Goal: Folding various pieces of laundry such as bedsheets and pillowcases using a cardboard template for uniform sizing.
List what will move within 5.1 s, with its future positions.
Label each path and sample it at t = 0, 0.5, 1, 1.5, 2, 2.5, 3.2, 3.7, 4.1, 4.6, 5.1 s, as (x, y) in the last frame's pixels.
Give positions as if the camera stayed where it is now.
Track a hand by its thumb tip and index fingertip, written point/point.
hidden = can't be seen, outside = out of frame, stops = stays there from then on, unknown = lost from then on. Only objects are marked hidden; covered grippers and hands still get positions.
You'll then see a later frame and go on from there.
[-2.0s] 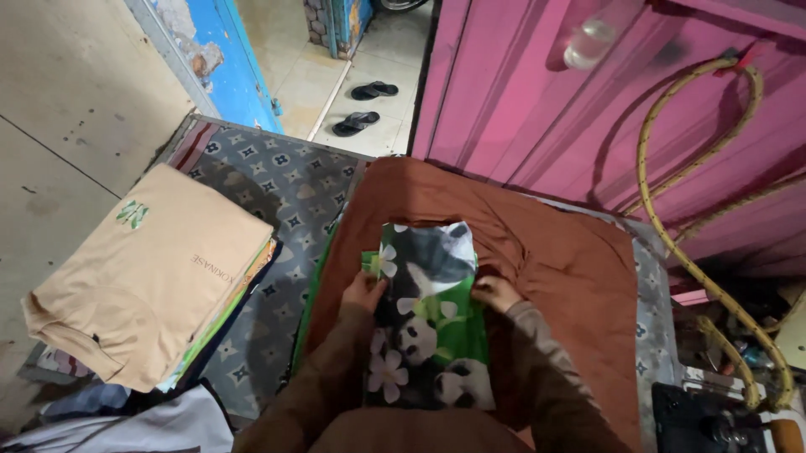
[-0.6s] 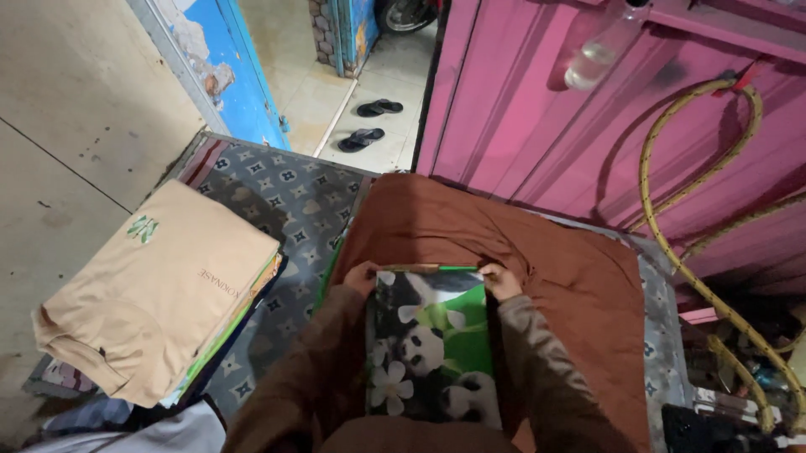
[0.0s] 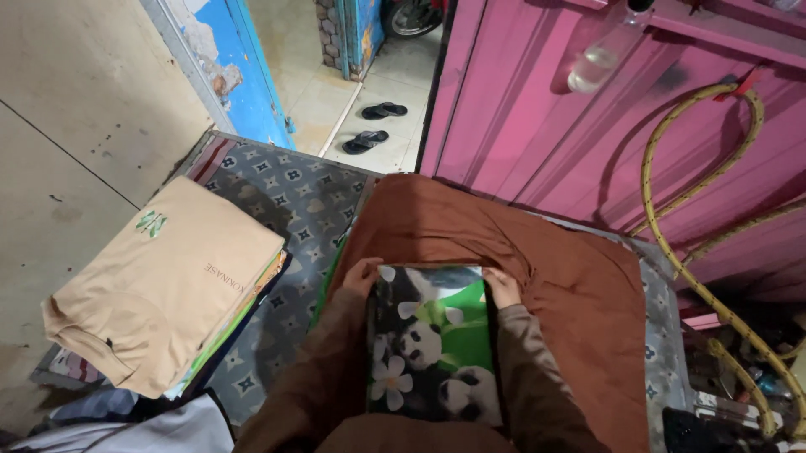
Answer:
folded green panda-print pillowcase: (432, 342) (432, 343) (431, 335) (435, 260) (402, 301) (413, 318) (194, 260) (195, 266) (188, 265) (135, 284) (167, 273)
cardboard folding template: (430, 269) (431, 268) hidden hidden hidden hidden hidden hidden hidden (328, 65) (439, 164)
left hand: (380, 268)/(385, 257) (382, 274)/(386, 261) (382, 259)/(371, 255) (394, 338)/(396, 329) (403, 385)/(406, 376) (321, 340)/(316, 319) (123, 314)/(126, 303) (96, 320)/(112, 315) (79, 328)/(97, 330) (132, 279)/(95, 256) (265, 201)/(234, 182)
right hand: (483, 270)/(479, 269) (478, 281)/(478, 262) (482, 260)/(487, 257) (546, 276)/(547, 266) (457, 352)/(445, 349) (472, 365)/(467, 348) (248, 198)/(235, 183) (244, 201)/(239, 189) (246, 169)/(246, 169) (381, 37)/(384, 36) (502, 167)/(501, 167)

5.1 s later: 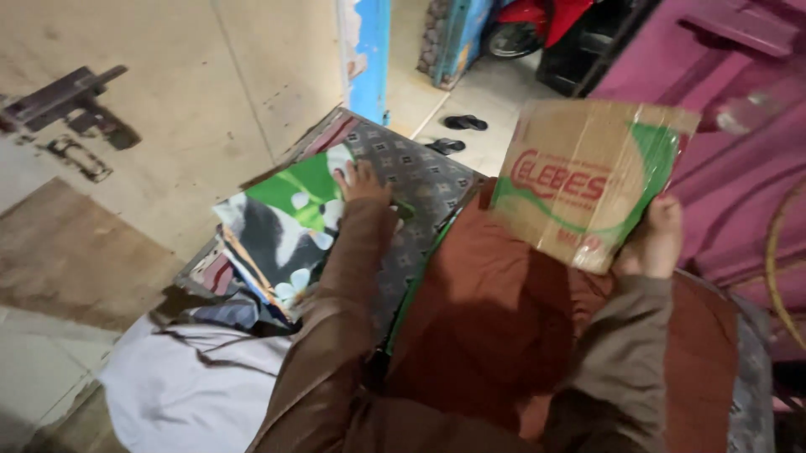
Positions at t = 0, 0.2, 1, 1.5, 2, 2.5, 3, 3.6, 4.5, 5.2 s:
folded green panda-print pillowcase: (296, 226) (301, 222) (309, 245) (301, 238) (295, 234) (300, 240) (310, 243) (283, 230) (286, 246) (312, 253)
cardboard folding template: (589, 182) (553, 245) (544, 300) (544, 300) (544, 300) (544, 300) (544, 300) (544, 300) (508, 309) (485, 318)
brown pillowcase: (529, 327) (529, 327) (529, 327) (529, 327) (529, 327) (529, 327) (529, 327) (529, 327) (529, 327) (602, 364)
left hand: (393, 183)/(368, 160) (391, 179)/(367, 158) (206, 230)/(212, 238) (209, 254)/(207, 251) (214, 255)/(225, 244) (218, 208)/(246, 212) (276, 164)/(288, 171) (285, 224)/(275, 185) (345, 243)/(320, 205) (399, 339)/(392, 329)
right hand: (659, 198)/(656, 198) (619, 265)/(605, 251) (370, 172)/(368, 164) (341, 152)/(338, 150) (352, 152)/(349, 164) (342, 277)/(328, 275) (410, 244)/(394, 236) (375, 198)/(375, 175) (469, 244)/(473, 221) (467, 265)/(481, 249)

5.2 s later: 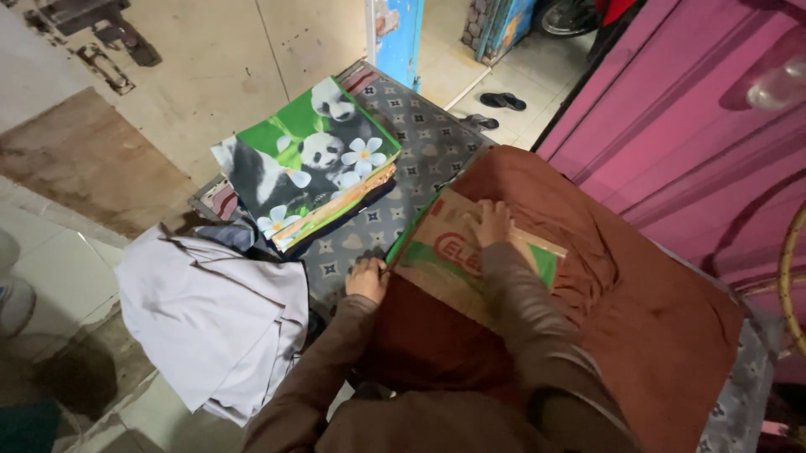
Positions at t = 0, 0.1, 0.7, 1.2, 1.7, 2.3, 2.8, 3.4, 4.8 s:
cardboard folding template: (471, 262) (469, 262) (469, 257) (467, 260) (465, 256) (465, 269) (523, 251) stops
brown pillowcase: (567, 302) (564, 302) (566, 296) (559, 297) (560, 293) (555, 309) (570, 295) (568, 312) (553, 283)
left hand: (388, 274)/(382, 263) (388, 273)/(383, 266) (397, 267)/(391, 261) (396, 268)/(390, 255) (391, 260)/(386, 252) (354, 342)/(349, 341) (428, 203)/(441, 202) (426, 208)/(437, 213) (470, 245)/(475, 216)
right hand: (465, 215)/(482, 201) (459, 215)/(476, 203) (461, 215)/(474, 202) (462, 213)/(474, 200) (461, 207)/(475, 196) (450, 286)/(445, 257) (471, 285)/(464, 260) outside/(560, 428) (514, 242)/(523, 245)

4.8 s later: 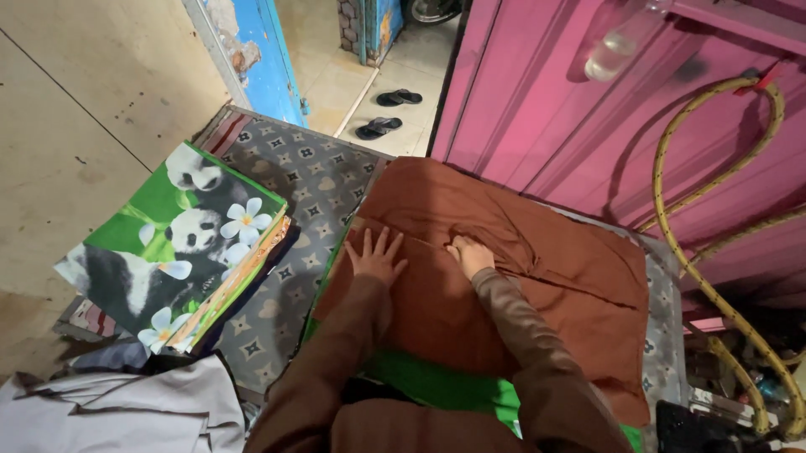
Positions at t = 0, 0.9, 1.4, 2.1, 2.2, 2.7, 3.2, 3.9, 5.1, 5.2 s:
brown pillowcase: (491, 277) (500, 267) (496, 270) (501, 269) (502, 273) (514, 275) (493, 306) (481, 293) (474, 301) (476, 301)
left hand: (406, 262)/(402, 233) (390, 229)/(388, 220) (420, 301)/(418, 269) (398, 248)/(391, 225) (402, 227)/(388, 208) (418, 159)/(402, 147) (364, 263)/(370, 244) (366, 308)/(371, 278) (433, 304)/(425, 288) (453, 307)/(456, 281)
right hand: (446, 246)/(456, 246) (461, 255)/(469, 246) (431, 315)/(427, 289) (453, 288)/(448, 263) (435, 300)/(430, 273) (430, 305)/(426, 278) (435, 303)/(432, 278) (558, 317)/(555, 301) (631, 335)/(641, 330) (582, 302)/(590, 302)

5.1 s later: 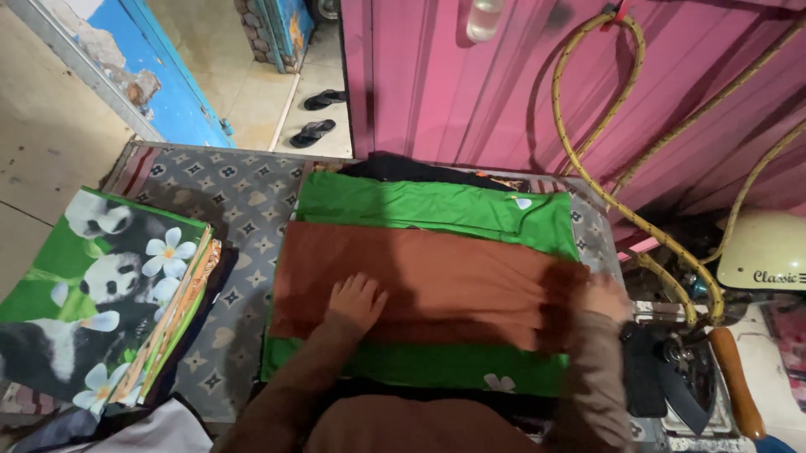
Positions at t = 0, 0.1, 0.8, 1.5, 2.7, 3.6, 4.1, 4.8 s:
brown pillowcase: (428, 286) (429, 286) (436, 288) (444, 283) (346, 283) (342, 278) (396, 303) (401, 304)
left hand: (387, 299)/(376, 286) (406, 297)/(403, 271) (421, 324)/(429, 297) (405, 286)/(404, 266) (399, 341)/(394, 309) (344, 315)/(307, 313) (352, 298)/(330, 271) (360, 258)/(344, 240)
right hand: (578, 281)/(586, 274) (528, 261)/(535, 259) (577, 337)/(585, 330) (589, 279)/(581, 265) (408, 274)/(427, 251) (399, 264)/(409, 236) (444, 364)/(463, 349) (449, 285)/(454, 272)

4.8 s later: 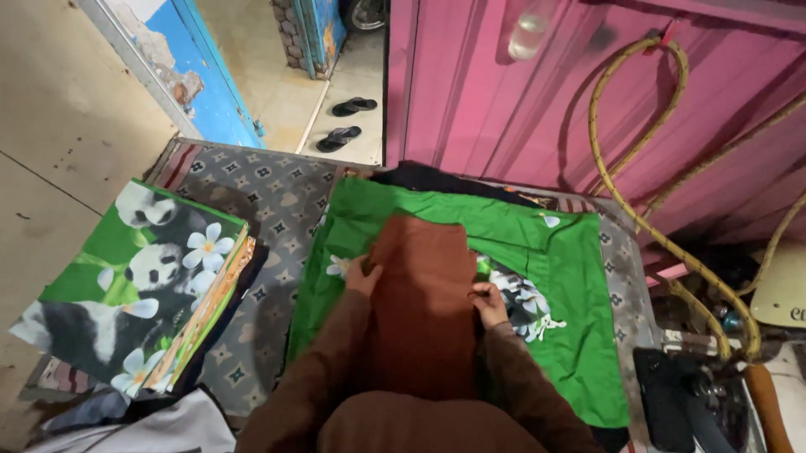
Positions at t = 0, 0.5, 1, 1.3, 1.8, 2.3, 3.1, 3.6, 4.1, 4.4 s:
cardboard folding template: hidden hidden hidden hidden hidden hidden hidden (438, 332) (445, 297) (397, 221)
brown pillowcase: (422, 308) (414, 311) (420, 309) (424, 323) (422, 327) (423, 321) (414, 243) (379, 289) (404, 279) (357, 238)
left hand: (385, 260)/(370, 242) (370, 233)/(367, 211) (385, 250)/(400, 243) (391, 267)/(399, 258) (382, 254)/(389, 251) (386, 251)/(383, 240) (385, 329)/(398, 318) (393, 325)/(391, 300) (354, 263)/(334, 245) (327, 288)/(352, 275)
right hand: (470, 293)/(475, 281) (469, 272)/(457, 246) (465, 258)/(441, 244) (467, 279)/(455, 272) (477, 267)/(474, 267) (466, 261)/(478, 261) (526, 235)/(539, 224) (460, 307)/(455, 301) (426, 301)/(426, 284) (354, 241)/(338, 220)

